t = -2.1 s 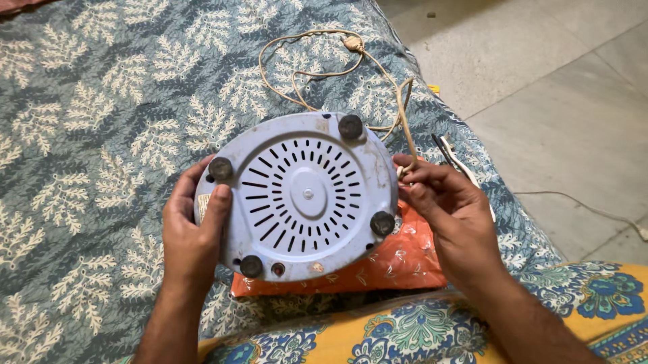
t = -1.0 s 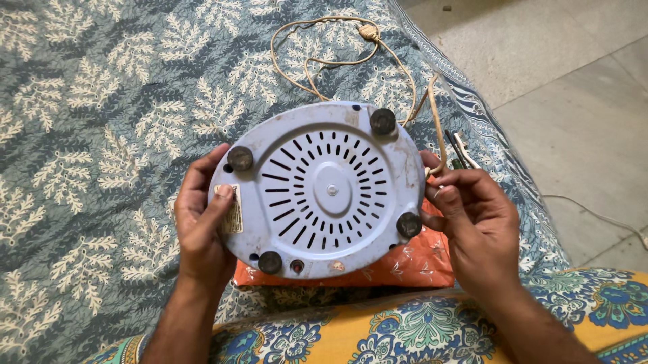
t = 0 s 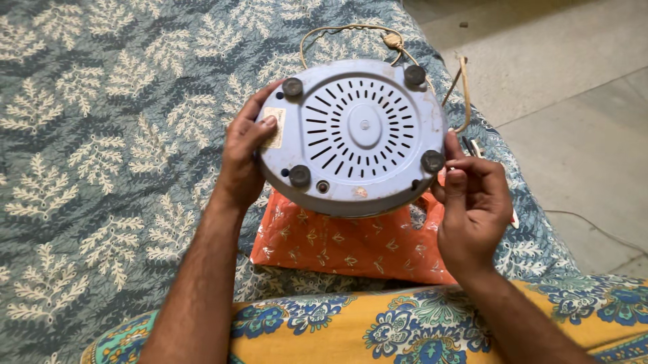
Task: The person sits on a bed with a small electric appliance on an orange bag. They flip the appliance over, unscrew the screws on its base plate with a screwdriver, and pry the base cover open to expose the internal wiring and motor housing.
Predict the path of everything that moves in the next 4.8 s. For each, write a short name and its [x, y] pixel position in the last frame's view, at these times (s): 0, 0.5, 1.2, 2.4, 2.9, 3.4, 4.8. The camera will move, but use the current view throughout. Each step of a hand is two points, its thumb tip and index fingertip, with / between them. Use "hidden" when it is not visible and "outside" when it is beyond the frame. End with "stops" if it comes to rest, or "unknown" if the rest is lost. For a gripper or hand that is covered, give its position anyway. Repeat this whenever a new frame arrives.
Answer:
light blue electric appliance with cord: [351, 136] [376, 131] [408, 149] [405, 152] [400, 150] [377, 123] [353, 121]
left hand: [275, 124]/[280, 86] [303, 99]/[298, 85] [346, 161]/[341, 93] [323, 158]/[335, 119] [351, 152]/[333, 119] [319, 88]/[317, 90] [292, 104]/[298, 108]
right hand: [457, 169]/[458, 164] [468, 181]/[474, 179] [437, 185]/[468, 120] [405, 220]/[451, 143] [396, 220]/[445, 142] [419, 178]/[415, 109] [413, 158]/[402, 121]

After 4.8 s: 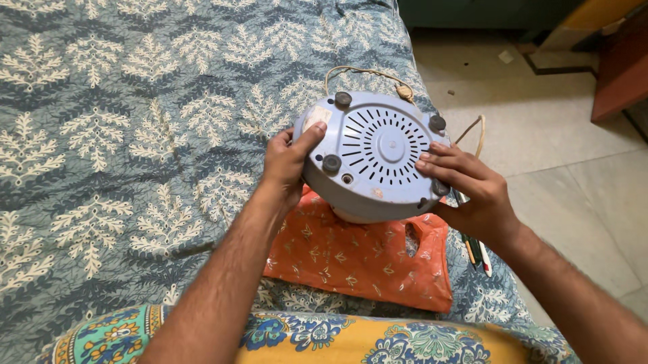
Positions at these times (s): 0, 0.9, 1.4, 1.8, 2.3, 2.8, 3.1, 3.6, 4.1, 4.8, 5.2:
light blue electric appliance with cord: [372, 157] [356, 200] [350, 203] [352, 204] [362, 198] [354, 201] [355, 202] [377, 208] [402, 237] [384, 242] [380, 234]
left hand: [320, 129]/[317, 132] [297, 196]/[297, 166] [285, 198]/[289, 169] [280, 191]/[292, 178] [306, 199]/[282, 189] [291, 197]/[284, 187] [289, 196]/[283, 185] [320, 213]/[306, 196] [345, 259]/[339, 227] [324, 238]/[302, 245] [318, 220]/[298, 235]
right hand: [420, 201]/[420, 166] [413, 241]/[406, 232] [405, 244]/[398, 238] [409, 246]/[399, 234] [417, 244]/[407, 230] [408, 251]/[398, 235] [406, 252]/[397, 237] [428, 246]/[421, 238] [447, 281]/[441, 267] [444, 288]/[430, 274] [435, 273]/[426, 262]

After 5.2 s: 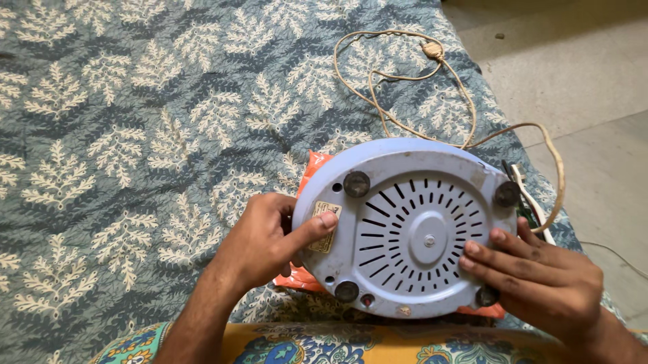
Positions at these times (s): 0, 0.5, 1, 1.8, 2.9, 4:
light blue electric appliance with cord: [407, 229] [399, 236] [385, 228] [363, 244] [344, 190] [368, 188]
left hand: [330, 220]/[316, 234] [325, 233]/[310, 241] [310, 223]/[298, 240] [288, 236]/[275, 229] [399, 168]/[342, 122] [428, 170]/[361, 126]
right hand: [480, 268]/[467, 258] [478, 272]/[462, 264] [461, 267]/[450, 258] [450, 292]/[426, 278] [457, 238]/[452, 226] [430, 190]/[430, 187]

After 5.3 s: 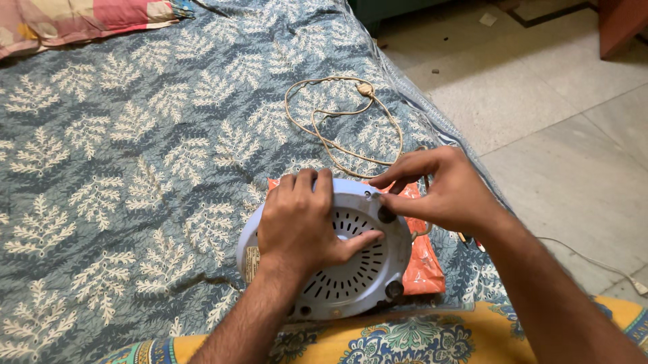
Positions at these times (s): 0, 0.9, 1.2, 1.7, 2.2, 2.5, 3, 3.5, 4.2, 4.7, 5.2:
screwdriver with dark green handle and black shaft: hidden [444, 197] [436, 204] [438, 200] [443, 188] [430, 191] [420, 193] [414, 194] [418, 189] stops
left hand: [376, 237]/[321, 179] [375, 232]/[321, 179] [375, 232]/[320, 177] [377, 235]/[321, 182] [380, 230]/[314, 134] [384, 233]/[317, 136] stops
right hand: [385, 202]/[371, 183] [443, 213]/[457, 212] [432, 222]/[453, 219] [451, 217]/[460, 230] [463, 196]/[462, 176] [434, 208]/[434, 190] [421, 212]/[421, 192] [418, 213]/[416, 200] [416, 205]/[427, 194] [416, 206]/[424, 189] [414, 200]/[427, 184]

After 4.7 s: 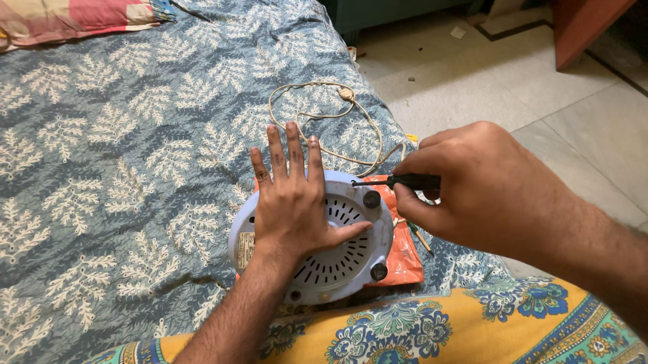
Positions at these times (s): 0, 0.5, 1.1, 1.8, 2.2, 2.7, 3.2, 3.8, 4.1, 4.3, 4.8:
screwdriver with dark green handle and black shaft: [397, 182] [396, 179] [382, 175] [379, 170] [378, 170] [378, 169] [374, 172] [381, 180] [385, 184] [388, 184] [409, 180]
small metal screw: [354, 184] [354, 183] [362, 181] [363, 177] [363, 178] [363, 179] [363, 179] [368, 184] [370, 186] [370, 187] [360, 179]
left hand: [368, 227]/[306, 139] [368, 226]/[306, 138] [374, 227]/[317, 135] [374, 225]/[318, 136] [374, 225]/[317, 136] [374, 223]/[317, 137] [374, 222]/[316, 137] [376, 224]/[320, 137] [381, 230]/[327, 140] [378, 232]/[325, 143] [370, 224]/[317, 161]
right hand: [394, 197]/[401, 181] [392, 191]/[404, 177] [378, 181]/[413, 172] [390, 179]/[409, 160] [386, 176]/[414, 150] [382, 166]/[422, 151] [383, 162]/[407, 138] [384, 176]/[404, 163] [413, 198]/[415, 170] [444, 196]/[424, 176] [429, 203]/[446, 192]

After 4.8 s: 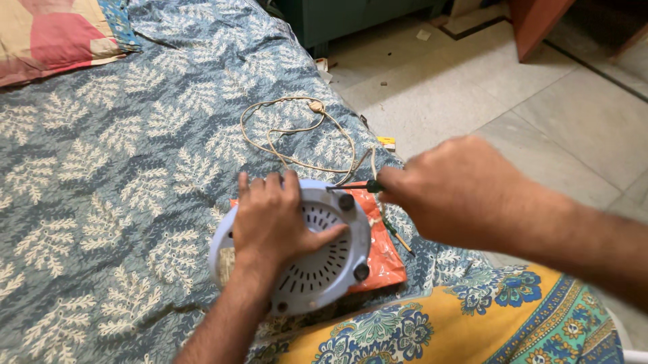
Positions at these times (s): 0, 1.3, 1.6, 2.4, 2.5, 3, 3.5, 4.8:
light blue electric appliance with cord: [290, 247] [285, 262] [287, 261] [287, 258] [287, 258] [287, 255] [286, 249] [289, 241]
screwdriver with dark green handle and black shaft: [372, 186] [353, 202] [353, 206] [343, 204] [343, 204] [342, 201] [337, 185] [332, 180]
small metal screw: [329, 189] [323, 205] [325, 205] [326, 203] [326, 203] [325, 200] [324, 191] [328, 183]
left hand: [344, 232]/[286, 176] [339, 244]/[279, 201] [340, 242]/[280, 197] [341, 241]/[283, 194] [342, 241]/[283, 196] [342, 239]/[283, 194] [339, 229]/[281, 189] [343, 221]/[284, 185]
right hand: [392, 206]/[407, 194] [404, 213]/[377, 202] [387, 219]/[391, 211] [393, 215]/[374, 205] [394, 216]/[376, 205] [391, 214]/[372, 202] [363, 197]/[388, 190] [363, 174]/[370, 165]

